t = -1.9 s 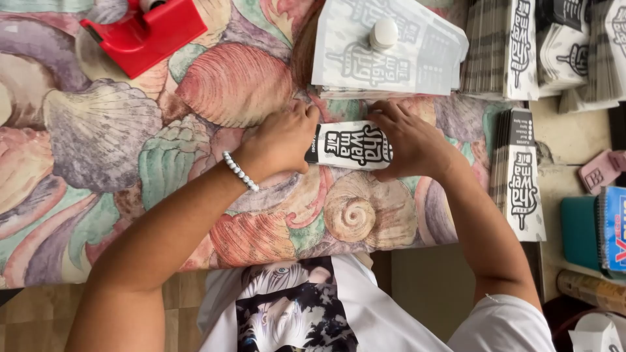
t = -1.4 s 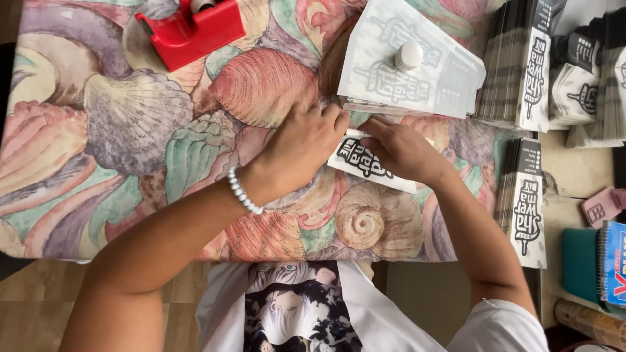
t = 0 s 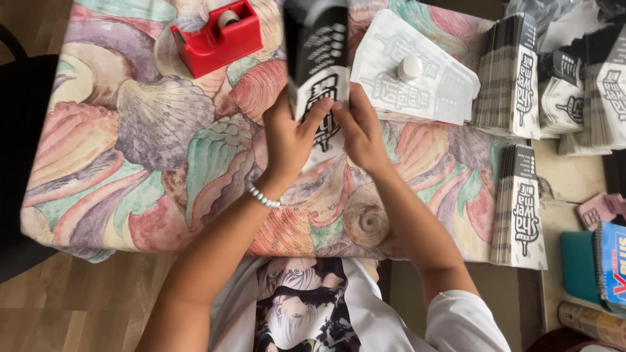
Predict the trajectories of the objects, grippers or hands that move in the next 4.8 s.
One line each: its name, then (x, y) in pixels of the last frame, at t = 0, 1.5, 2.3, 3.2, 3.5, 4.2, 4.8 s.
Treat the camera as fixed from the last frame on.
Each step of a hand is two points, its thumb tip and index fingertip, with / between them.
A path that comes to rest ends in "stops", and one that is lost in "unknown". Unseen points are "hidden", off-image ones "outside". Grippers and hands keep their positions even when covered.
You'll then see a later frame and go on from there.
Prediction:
stack of folded black-and-white shawarma wrappers: (319, 86) (227, 111) (234, 112) (234, 110) (239, 114) (237, 99) (208, 126)
left hand: (331, 98)/(317, 85) (209, 135)/(192, 120) (209, 135)/(192, 130) (196, 135)/(183, 128) (206, 140)/(189, 126) (237, 151)/(204, 118) (204, 175)/(169, 155)
right hand: (346, 101)/(335, 89) (229, 99)/(227, 97) (305, 63)/outside (285, 78)/(276, 38) (283, 77)/(269, 50) (277, 44)/(261, 29) (238, 67)/(221, 47)

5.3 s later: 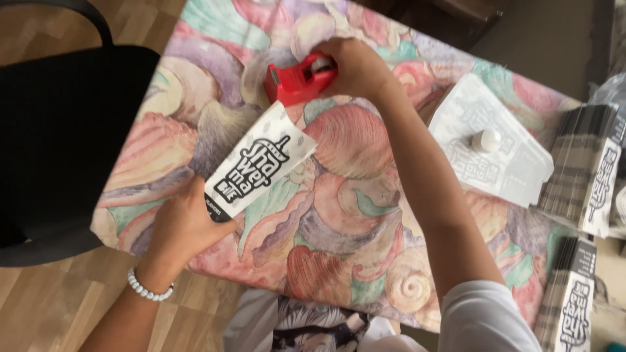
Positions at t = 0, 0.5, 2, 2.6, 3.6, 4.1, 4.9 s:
stack of folded black-and-white shawarma wrappers: (242, 178) (295, 101) (292, 110) (291, 113) (298, 84) (299, 88) (293, 94)
red tape dispenser: (301, 81) (453, 39) (375, 191) stops
left hand: (237, 221)/(205, 200) (306, 140)/(263, 122) (294, 152)/(257, 126) (283, 151)/(261, 128) (295, 127)/(274, 102) (303, 129)/(267, 82) (300, 139)/(262, 103)
right hand: (326, 94)/(315, 68) (445, 79)/(473, 37) (390, 229)/(396, 183) (329, 123)/(283, 84) (341, 102)/(297, 45) (354, 94)/(352, 13) (344, 80)/(341, 11)

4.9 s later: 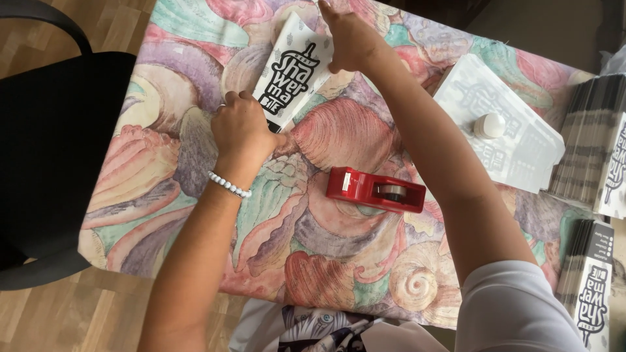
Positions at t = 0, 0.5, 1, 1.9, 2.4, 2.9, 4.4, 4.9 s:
stack of folded black-and-white shawarma wrappers: (279, 94) (280, 97) (281, 94) (283, 96) (288, 92) (287, 91) (270, 87) (268, 86)
right hand: (333, 74)/outside (337, 79)/(336, 9) (358, 54)/(337, 16) (322, 44)/(337, 52) (327, 50)/(340, 43) (328, 44)/(339, 41) (292, 27)/(296, 23) (306, 26)/(297, 19)

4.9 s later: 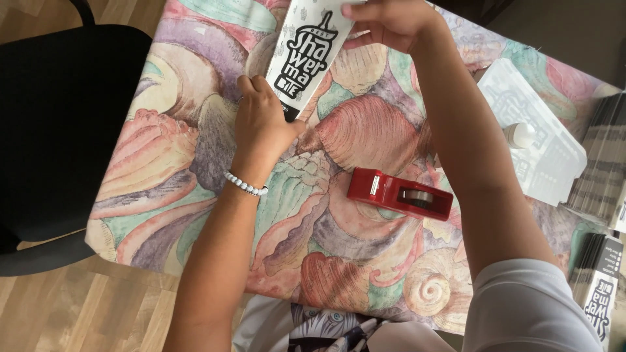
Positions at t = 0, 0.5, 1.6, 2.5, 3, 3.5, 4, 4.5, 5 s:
red tape dispenser: (400, 195) (400, 195) (400, 195) (400, 195) (394, 154) (316, 45) (317, 53) (338, 51) (370, 48)
left hand: (305, 125)/(264, 89) (305, 127)/(266, 88) (306, 129)/(263, 89) (306, 127)/(267, 88) (306, 124)/(269, 86) (316, 123)/(257, 73) (308, 115)/(264, 77) (326, 115)/(252, 64) (321, 94)/(267, 32)
right hand: (343, 14)/(330, 5) (338, 16)/(341, 10) (367, 61)/(369, 29) (411, 183)/(393, 109) (397, 182)/(398, 143) (322, 66)/(332, 24) (323, 75)/(333, 32) (345, 71)/(355, 29) (375, 67)/(389, 23)

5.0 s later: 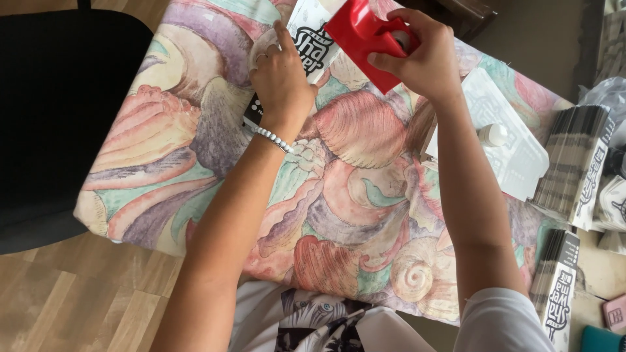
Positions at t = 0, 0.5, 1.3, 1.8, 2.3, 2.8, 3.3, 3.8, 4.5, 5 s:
stack of folded black-and-white shawarma wrappers: (295, 70) (300, 70) (296, 80) (304, 81) stops
red tape dispenser: (370, 43) (322, 42) (330, 60) stops
few unfolded white wrapper sheets: (497, 143) (497, 143) (497, 143) (497, 143) (497, 143) (500, 138) (504, 141) (503, 138) (507, 137) (491, 126)
left hand: (319, 87)/(274, 23) (320, 89)/(264, 11) (314, 100)/(276, 25) (429, 131)/(451, 93) (416, 182)/(443, 157) (456, 149)/(461, 128) (451, 157)/(445, 152) (461, 149)/(461, 142) (478, 173)/(468, 140) (457, 140)/(446, 138)
right hand: (373, 60)/(388, 21) (327, 63)/(338, 26) (418, 165)/(454, 112) (549, 272)/(605, 277) (558, 258)/(621, 259) (462, 147)/(460, 144) (478, 160)/(477, 162) (465, 159)/(468, 157) (477, 153)/(475, 152) (497, 149)/(512, 134)

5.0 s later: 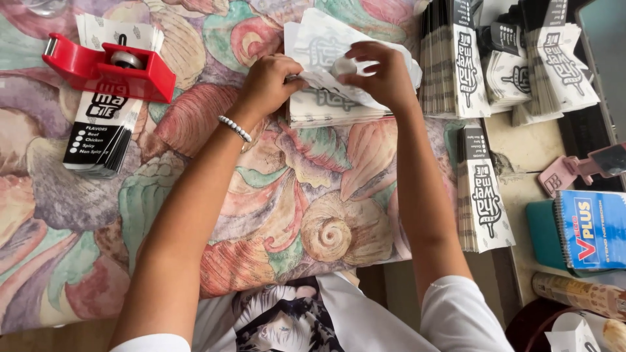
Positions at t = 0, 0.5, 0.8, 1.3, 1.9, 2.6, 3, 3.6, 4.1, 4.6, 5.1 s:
few unfolded white wrapper sheets: (342, 57) (353, 38) (349, 54) (310, 132) (295, 129) (303, 120) (301, 123) (298, 116) (300, 118) (294, 117) (289, 117)
left hand: (310, 85)/(297, 88) (319, 20)/(302, 24) (306, 71)/(298, 58) (259, 145)/(263, 143) (257, 138)/(250, 131) (268, 138)/(257, 139) (264, 135)/(254, 146) (256, 128)/(253, 135) (253, 130)/(253, 132) (249, 137)/(252, 123) (251, 137)/(254, 126)
right hand: (337, 78)/(346, 57) (324, 72)/(338, 68) (365, 101)/(382, 70) (359, 127)/(364, 118) (361, 135)/(378, 100) (356, 133)/(377, 97) (357, 131)/(368, 106) (357, 131)/(364, 113) (353, 132)/(358, 127) (356, 107)/(364, 92) (332, 95)/(331, 89)

